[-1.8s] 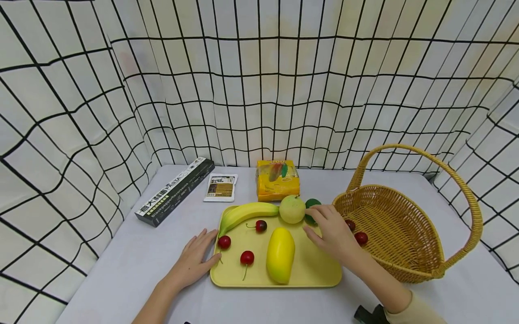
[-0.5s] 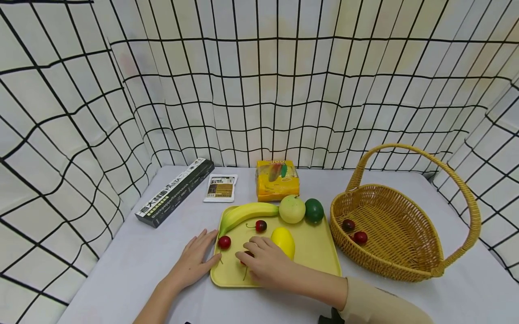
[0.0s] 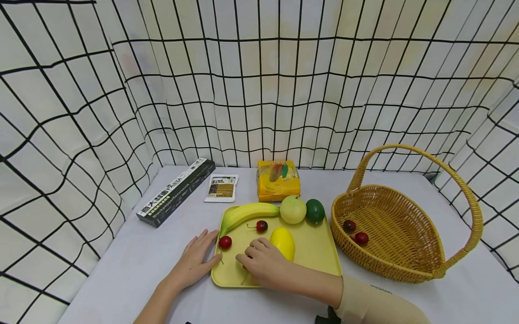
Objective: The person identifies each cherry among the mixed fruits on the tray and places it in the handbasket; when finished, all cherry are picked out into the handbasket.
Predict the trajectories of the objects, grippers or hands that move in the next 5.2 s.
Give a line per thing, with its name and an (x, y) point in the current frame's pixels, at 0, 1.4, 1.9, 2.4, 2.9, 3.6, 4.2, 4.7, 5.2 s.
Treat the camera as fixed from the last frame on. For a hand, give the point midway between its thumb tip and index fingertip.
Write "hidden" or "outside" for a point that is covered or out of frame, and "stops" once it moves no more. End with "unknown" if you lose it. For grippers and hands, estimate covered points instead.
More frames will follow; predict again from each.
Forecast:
red cherry: hidden (245, 263) (248, 259) (265, 235) (288, 220) (327, 208) (351, 210) (362, 218) (362, 222)
right hand: (234, 261) (236, 261) (235, 259) (251, 236) (275, 221) (314, 208) (337, 209) (348, 217) (347, 222)

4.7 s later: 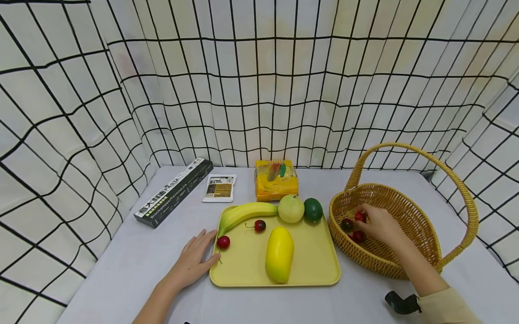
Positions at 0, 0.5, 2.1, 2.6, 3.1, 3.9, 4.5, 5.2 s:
red cherry: (360, 217) (360, 220) hidden hidden hidden (364, 227) stops
right hand: (346, 216) (345, 221) (347, 220) (344, 215) (334, 203) (298, 203) (264, 214) (245, 226)

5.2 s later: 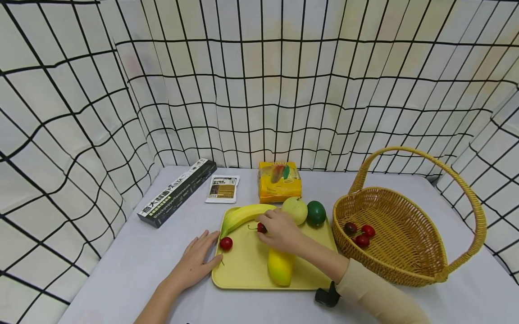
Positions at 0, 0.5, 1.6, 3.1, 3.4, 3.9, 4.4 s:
right hand: (248, 227) (246, 229) (245, 233) (250, 240) (252, 239) (251, 238) (245, 235)

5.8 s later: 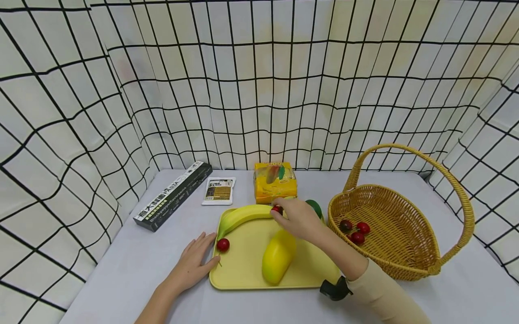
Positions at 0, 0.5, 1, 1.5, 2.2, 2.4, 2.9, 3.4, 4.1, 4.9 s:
dark red and black cherry: (277, 210) (305, 205) (336, 203) (347, 215) (344, 222) (343, 222) (342, 224) (341, 224) hidden hidden
right hand: (262, 210) (289, 202) (320, 203) (331, 214) (328, 222) (327, 222) (327, 224) (326, 225) (327, 221) (327, 214)

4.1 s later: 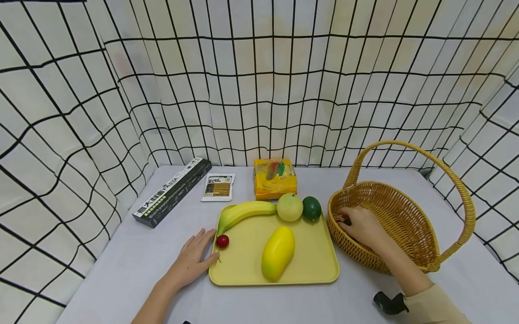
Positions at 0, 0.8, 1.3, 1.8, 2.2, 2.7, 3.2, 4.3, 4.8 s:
right hand: (327, 218) (327, 212) (319, 205) (300, 206) (276, 210) (244, 223) (226, 235) (217, 246) (213, 250)

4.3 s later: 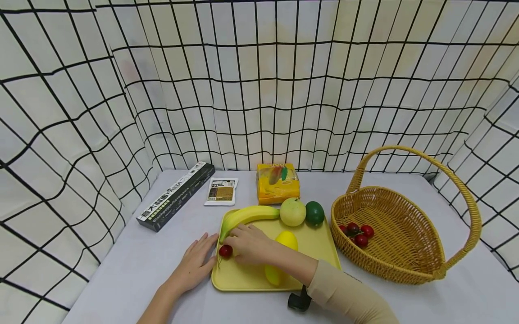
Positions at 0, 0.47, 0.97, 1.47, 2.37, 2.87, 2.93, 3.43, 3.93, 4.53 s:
red cherry: (225, 251) (224, 255) (224, 256) (227, 258) (233, 267) (233, 269) (233, 268) (234, 266) (235, 264) (245, 252)
right hand: (220, 250) (216, 254) (215, 257) (217, 259) (220, 267) (221, 271) (221, 270) (222, 268) (223, 266) (232, 254)

